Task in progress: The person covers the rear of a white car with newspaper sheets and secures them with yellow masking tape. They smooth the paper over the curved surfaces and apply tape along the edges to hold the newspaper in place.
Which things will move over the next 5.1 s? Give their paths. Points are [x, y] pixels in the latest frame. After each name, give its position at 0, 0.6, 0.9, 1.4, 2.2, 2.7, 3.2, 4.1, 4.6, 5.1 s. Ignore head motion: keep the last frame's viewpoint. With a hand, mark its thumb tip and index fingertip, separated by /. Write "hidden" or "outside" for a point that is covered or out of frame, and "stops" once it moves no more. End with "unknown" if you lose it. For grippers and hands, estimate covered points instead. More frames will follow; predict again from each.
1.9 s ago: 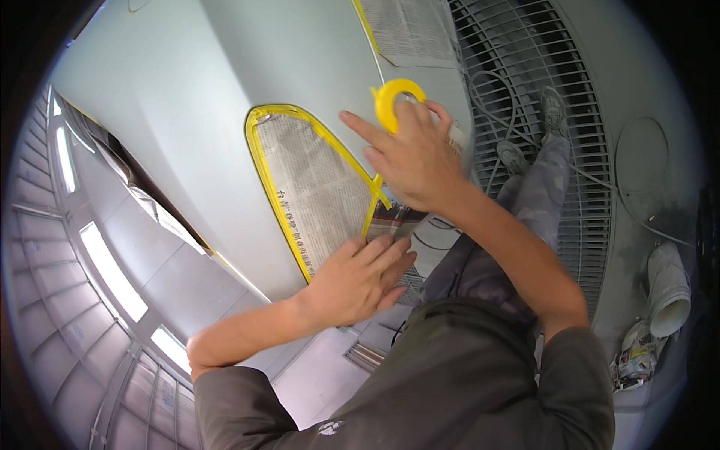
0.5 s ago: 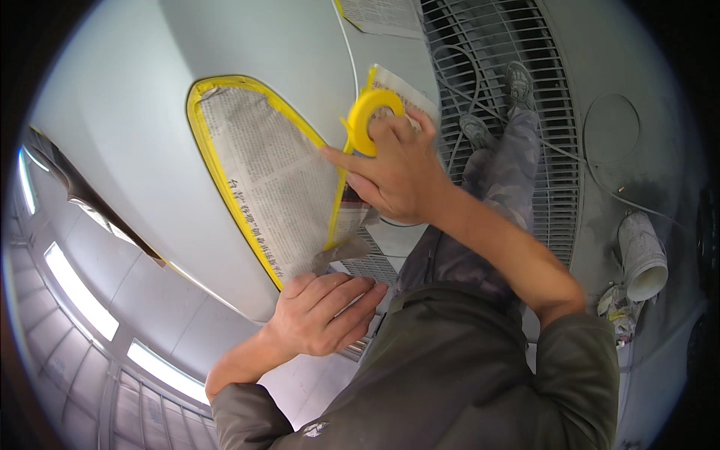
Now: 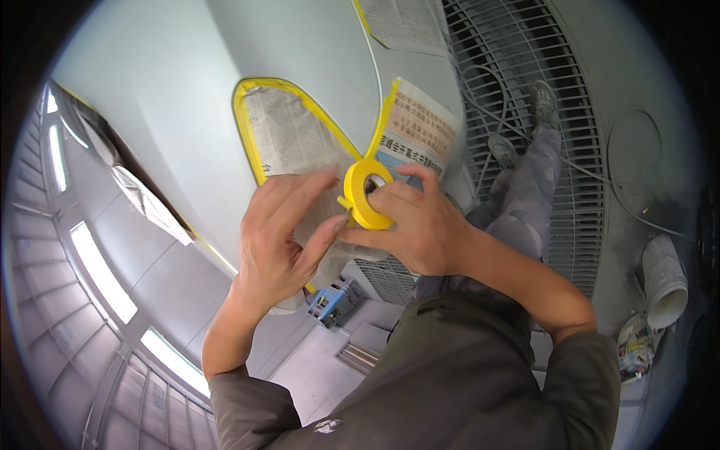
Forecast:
yellow masking tape roll: [369, 192] [347, 75] [338, 80] [329, 77] [346, 63] hidden hidden [370, 100] [340, 64] [310, 52]
left hand: [338, 219]/[332, 189] [267, 95]/[258, 95] [261, 97]/[250, 98] [243, 108]/[231, 101] [276, 134]/[269, 101] [276, 125]/[273, 101] [287, 136]/[297, 102] [390, 307]/[410, 266] [417, 313]/[429, 269] [430, 316]/[442, 269]
right hand: [381, 236]/[349, 232] [332, 96]/[290, 94] [329, 97]/[280, 99] [318, 97]/[277, 102] [316, 83]/[330, 82] [333, 105]/[339, 113] [325, 122]/[327, 126] [336, 156]/[313, 124] [308, 143]/[282, 109] [306, 142]/[263, 117]

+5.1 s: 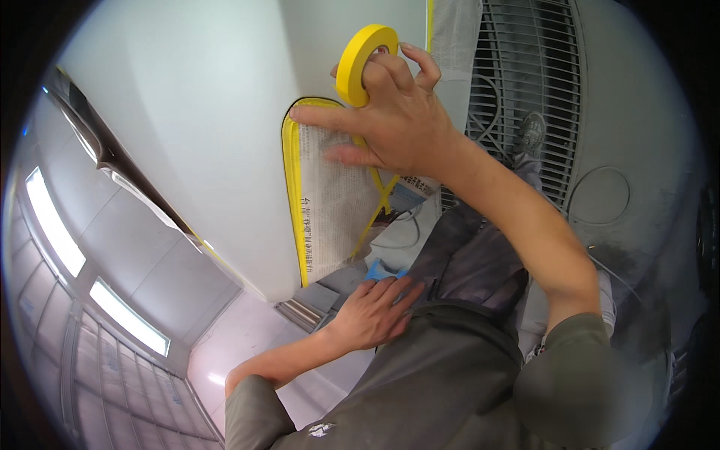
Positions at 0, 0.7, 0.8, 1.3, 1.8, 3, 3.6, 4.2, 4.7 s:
yellow masking tape roll: [368, 64] [432, 165] [434, 181] [432, 221] [381, 260] [644, 276] [670, 294] hidden hidden
left hand: [404, 318]/[421, 285] [408, 325]/[422, 301] [402, 321]/[416, 300] [384, 315]/[385, 301] [394, 303]/[393, 295] [430, 100]/[422, 55] [451, 127]/[452, 97] [615, 130]/[607, 104] [568, 171]/[561, 151]
right hand: [333, 158]/[299, 128] [397, 199]/[383, 175] [399, 210]/[388, 185] [396, 233]/[390, 208] [372, 276]/[357, 264] [620, 279]/[632, 260] [659, 278]/[670, 269] unknown

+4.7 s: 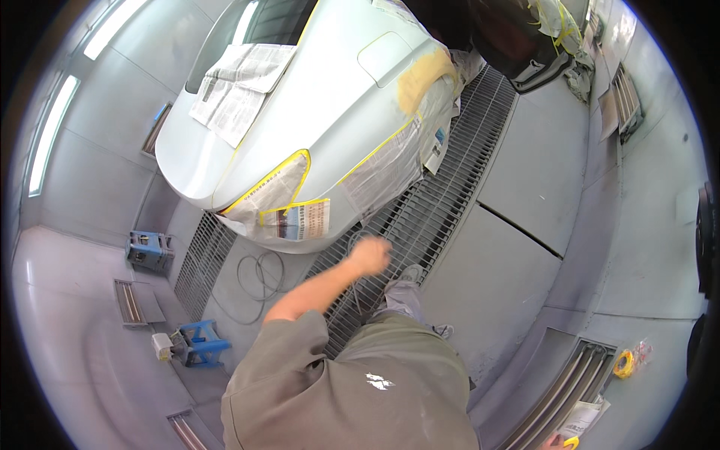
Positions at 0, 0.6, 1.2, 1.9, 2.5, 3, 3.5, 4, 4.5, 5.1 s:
yellow masking tape roll: [570, 443] [579, 405] hidden hidden hidden [599, 153] [609, 302] [578, 349] [550, 382] [552, 382]
large newspaper sheet: [238, 88] [241, 72] [441, 160] [507, 244] [533, 167] [534, 178] [507, 218] [471, 281] [472, 319] [488, 323]
left hand: [385, 258]/[387, 250] [253, 73]/[250, 80] [424, 186]/[430, 184] [460, 195]/[457, 194] [424, 138]/[414, 123] [519, 118]/[511, 115] [407, 137]/[412, 142] [365, 248]/[355, 253] [371, 312]/[356, 315] [418, 353]/[450, 328]
right hand: [555, 433]/[569, 439] [561, 393]/[575, 387] [448, 265]/[467, 222] [604, 258]/[604, 249] [687, 198]/[687, 200] [573, 200]/[604, 202] [597, 318]/[596, 318] [550, 349]/[543, 355] [541, 379]/[538, 399] [545, 382]/[542, 400]

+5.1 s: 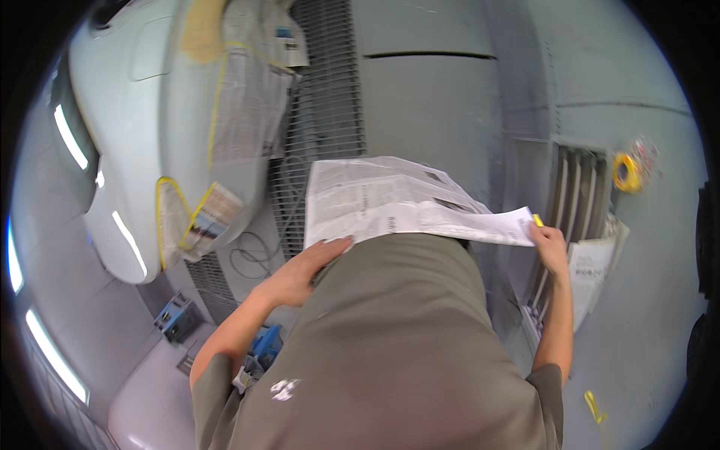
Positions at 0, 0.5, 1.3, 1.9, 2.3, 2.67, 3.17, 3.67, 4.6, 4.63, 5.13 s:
yellow masking tape roll: [538, 222] [540, 241] [483, 154] [471, 65] [652, 234] hidden hidden hidden hidden hidden hidden
large newspaper sheet: [399, 205] [422, 171] [404, 111] [418, 88] [585, 84] hidden hidden hidden hidden hidden hidden
left hand: [333, 286]/[350, 243] [323, 199]/[315, 191] [333, 111]/[341, 110] [419, 72]/[412, 68] unknown
right hand: [529, 226]/[537, 246] [541, 227]/[536, 223] [431, 182]/[452, 145] [444, 97]/[457, 97] [627, 244]/[628, 245] [668, 373]/[664, 372] unknown

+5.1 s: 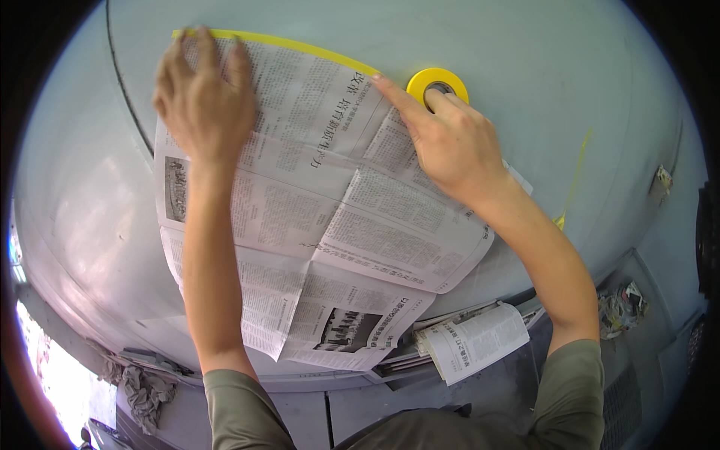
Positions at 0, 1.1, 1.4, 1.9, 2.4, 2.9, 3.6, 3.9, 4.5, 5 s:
yellow masking tape roll: [436, 92] [526, 168] [541, 188] [553, 189] [646, 223] [646, 208] [481, 67] [443, 4] outside [473, 35]
large newspaper sheet: [324, 219] [339, 203] [348, 207] [342, 208] [411, 221] [500, 166] [360, 155] [341, 157] [349, 148] [371, 133]
left hand: [247, 48]/[211, 28] [477, 185]/[478, 133] [479, 191]/[484, 145] [490, 179]/[508, 150] [451, 78]/[440, 54] outside outside outside outside outside
right hand: [411, 115]/[380, 78] [506, 170]/[513, 160] [524, 187]/[526, 178] [530, 195]/[529, 188] [621, 227]/[625, 220] [651, 188]/[644, 182] [453, 90]/[447, 63] [423, 18]/outside outside [445, 34]/[440, 6]

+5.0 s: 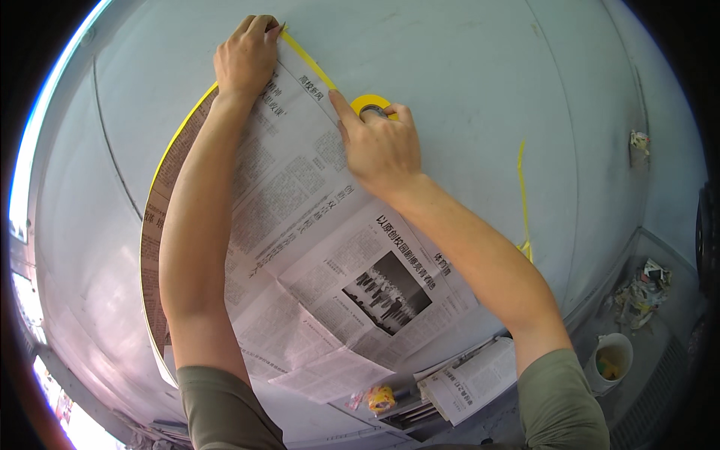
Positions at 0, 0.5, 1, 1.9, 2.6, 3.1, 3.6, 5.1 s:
yellow masking tape roll: [372, 114] [373, 109] [382, 122] [453, 222] hidden hidden hidden [501, 300]
large newspaper sheet: [292, 242] [294, 246] [289, 250] [281, 250] [328, 277] [304, 274] [286, 264] [303, 246]
left hand: [278, 26]/[273, 25] [289, 35]/[281, 28] [333, 108]/[303, 52] [400, 209]/[394, 144] [410, 235]/[416, 183] [425, 277]/[442, 231] [440, 312]/[465, 279] [249, 83]/[230, 88]
right hand: [347, 125]/[337, 99] [347, 119]/[340, 97] [366, 136]/[357, 110] [433, 229]/[425, 203] [482, 313]/[483, 304] [477, 306]/[476, 306] [474, 303]/[473, 304] [486, 309]/[489, 279]

